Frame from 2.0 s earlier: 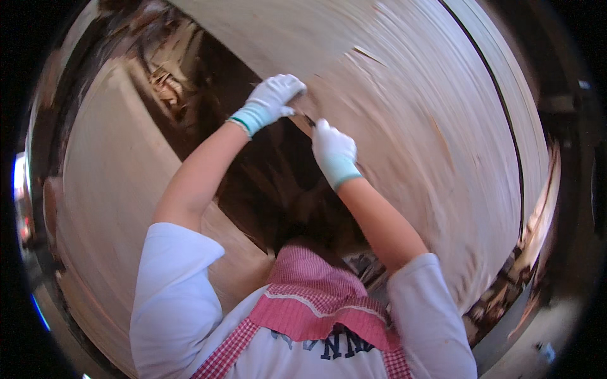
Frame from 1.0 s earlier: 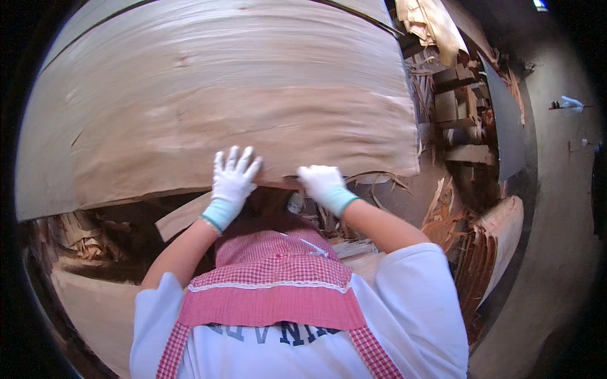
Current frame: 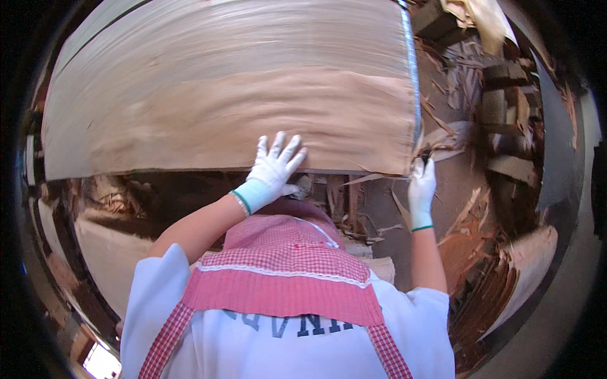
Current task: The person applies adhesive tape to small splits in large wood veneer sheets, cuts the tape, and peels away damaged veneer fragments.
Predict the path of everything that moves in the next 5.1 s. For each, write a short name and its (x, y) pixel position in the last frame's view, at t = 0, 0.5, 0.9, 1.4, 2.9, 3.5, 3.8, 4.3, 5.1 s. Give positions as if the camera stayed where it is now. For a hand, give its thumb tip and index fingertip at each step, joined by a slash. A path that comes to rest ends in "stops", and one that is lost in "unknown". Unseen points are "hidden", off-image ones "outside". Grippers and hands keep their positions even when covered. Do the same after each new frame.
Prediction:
black utility knife: (424, 159) (379, 135) (173, 148) (122, 160) (119, 153) (168, 110) (217, 104) (403, 106) (305, 120)
thin veneer edge trimming: hidden (132, 184) (112, 184) (127, 184) hidden hidden hidden hidden hidden
long narrow veneer offcut: hidden hidden hidden hidden hidden hidden hidden (300, 94) (244, 101)
left hand: (295, 188)/(304, 149) (256, 156)/(253, 142) (133, 172)/(136, 176) (154, 185)/(155, 185) (124, 168)/(111, 155) (144, 129)/(141, 116) (185, 116)/(183, 100) (236, 112)/(237, 96) (249, 99)/(249, 93)
right hand: (418, 163)/(422, 160) (374, 146)/(375, 141) (177, 156)/(174, 146) (123, 163)/(124, 156) (123, 149)/(125, 147) (175, 109)/(179, 105) (225, 101)/(233, 97) (411, 111)/(409, 108) (312, 128)/(314, 115)

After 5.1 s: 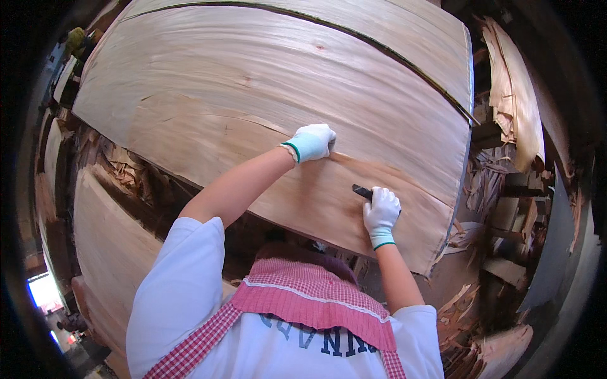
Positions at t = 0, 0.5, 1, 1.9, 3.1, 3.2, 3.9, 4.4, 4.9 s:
black utility knife: (364, 192) (374, 193) (380, 189) (398, 78) (253, 27) (251, 34) (289, 278) (259, 297) (152, 205)
long narrow veneer offcut: (318, 150) (117, 101) (107, 250) hidden hidden hidden hidden hidden hidden
white adhesive tape strip: hidden hidden hidden hidden outside outside (155, 209) (211, 330) (99, 204)
left hand: (327, 153)/(328, 147) (64, 95)/(59, 99) (102, 291)/(97, 294) (131, 196)/(126, 190) unknown
right hand: (367, 202)/(374, 192) (375, 199)/(381, 192) (382, 194)/(384, 190) (383, 65)/(379, 69) (244, 26)/(243, 31) (244, 34)/(242, 40) (285, 282)/(290, 277) (244, 286)/(253, 271) (145, 203)/(149, 207)

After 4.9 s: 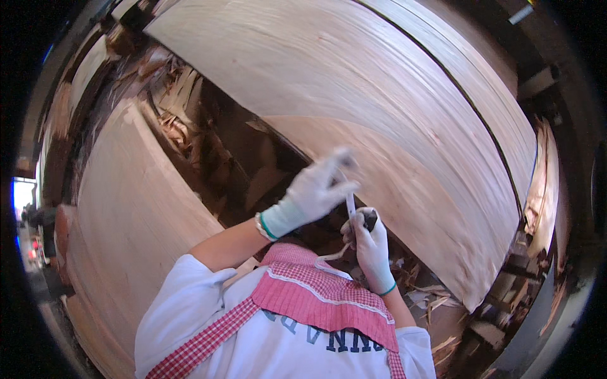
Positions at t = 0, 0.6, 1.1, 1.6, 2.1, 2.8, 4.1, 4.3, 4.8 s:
black utility knife: (368, 221) (304, 163) (352, 148) (389, 151) (416, 238) (446, 249) (493, 269) (488, 271) (489, 263)
white adhesive tape strip: (351, 207) (281, 139) (333, 131) (378, 141) (425, 208) (457, 231) (494, 265) (489, 269) (493, 263)
left hand: (354, 186)/(353, 160) (279, 116)/(278, 112) (299, 124)/(297, 105) (363, 148)/(369, 131) (400, 207)/(406, 204) (462, 204)/(463, 200) (484, 260)/(493, 255) (485, 267)/(492, 266) (489, 259)/(500, 254)
right hand: (357, 215)/(352, 219) (294, 162)/(294, 166) (341, 149)/(341, 152) (380, 146)/(381, 155) (412, 228)/(419, 226) (442, 244)/(439, 246) (491, 263)/(488, 267) (486, 269)/(485, 275) (487, 260)/(486, 263)

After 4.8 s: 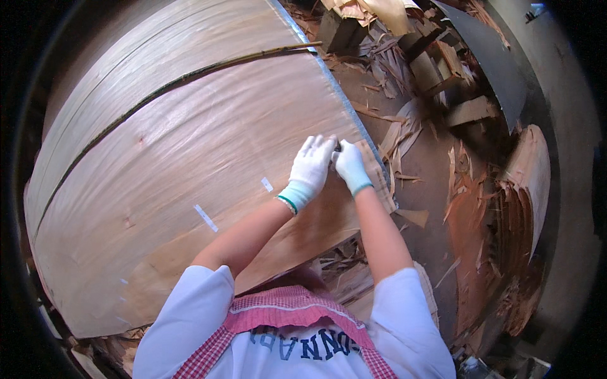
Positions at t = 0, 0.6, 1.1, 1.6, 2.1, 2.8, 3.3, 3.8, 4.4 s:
black utility knife: (339, 147) (394, 206) (395, 195) (363, 134) (399, 149) (476, 61) (457, 18) (374, 19) outside
tan veneer patch: (280, 232) (280, 232) (286, 222) (237, 211) (227, 227) (281, 234) (287, 229) stops
damaged veneer fragment with holes: hidden hidden (356, 207) (296, 212) (263, 233) (417, 108) (427, 46) (352, 38) (324, 19)
large pale veneer sheet: (171, 133) (171, 133) (171, 133) (177, 252) (109, 284) (326, 90) (157, 133) stops
left hand: (325, 155)/(329, 133) (338, 235)/(342, 219) (311, 205)/(306, 200) (313, 138)/(303, 133) (350, 171)/(355, 160) (388, 204)/(378, 182) (385, 112)/(369, 99) (331, 95)/(330, 100) (317, 46)/(301, 52)
right hand: (330, 152)/(338, 151) (392, 214)/(396, 215) (391, 200)/(388, 202) (358, 157)/(361, 129) (399, 158)/(390, 149) (475, 66)/(476, 55) (453, 21)/(456, 15) (378, 23)/(372, 18) outside

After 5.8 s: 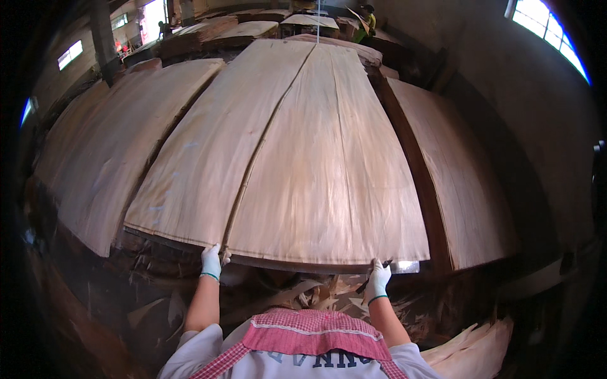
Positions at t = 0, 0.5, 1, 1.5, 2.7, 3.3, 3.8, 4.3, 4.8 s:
black utility knife: (383, 265) (382, 259) (395, 310) outside outside (528, 293) (470, 211) (457, 181) (427, 136)
large pale veneer sheet: (285, 156) (287, 151) (294, 89) stops
long wavy tan veneer piece: (469, 352) (469, 352) (469, 352) outside (512, 318) (512, 190) (471, 119) (441, 108) (412, 78)
left hand: (217, 242)/(221, 245) (220, 239)/(224, 241) (234, 209)/(231, 206) (407, 273)/(411, 271) (516, 278)/(515, 281) (469, 109)/(467, 110) (412, 81)/(404, 75) (377, 75)/(370, 71) (355, 62)/(346, 61)
right hand: (374, 261)/(375, 260) (371, 257)/(372, 258) (395, 307)/(388, 308) outside outside (529, 283)/(532, 295) (466, 211)/(467, 212) (455, 181)/(454, 183) (424, 137)/(424, 141)

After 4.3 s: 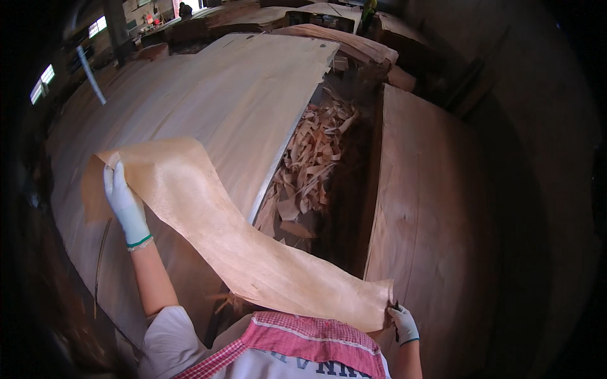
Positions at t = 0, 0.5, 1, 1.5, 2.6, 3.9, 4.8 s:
black utility knife: (395, 308) (388, 207) (402, 149) (385, 79) (330, 60) (331, 50) (334, 57)
long wavy tan veneer piece: (223, 242) (296, 125) (342, 67) (342, 56) (327, 44) (336, 40) (340, 43)
left hand: (118, 162)/(120, 151) (186, 101)/(181, 101) (267, 55)/(261, 53) (275, 39)/(269, 40) (301, 110)/(300, 117) (326, 74)/(321, 73) (329, 72)/(325, 70)
right hand: (388, 307)/(387, 308) (380, 210)/(380, 214) (396, 150)/(398, 151) (382, 80)/(381, 79) (329, 61)/(328, 61) (331, 50)/(330, 53) (337, 57)/(336, 57)

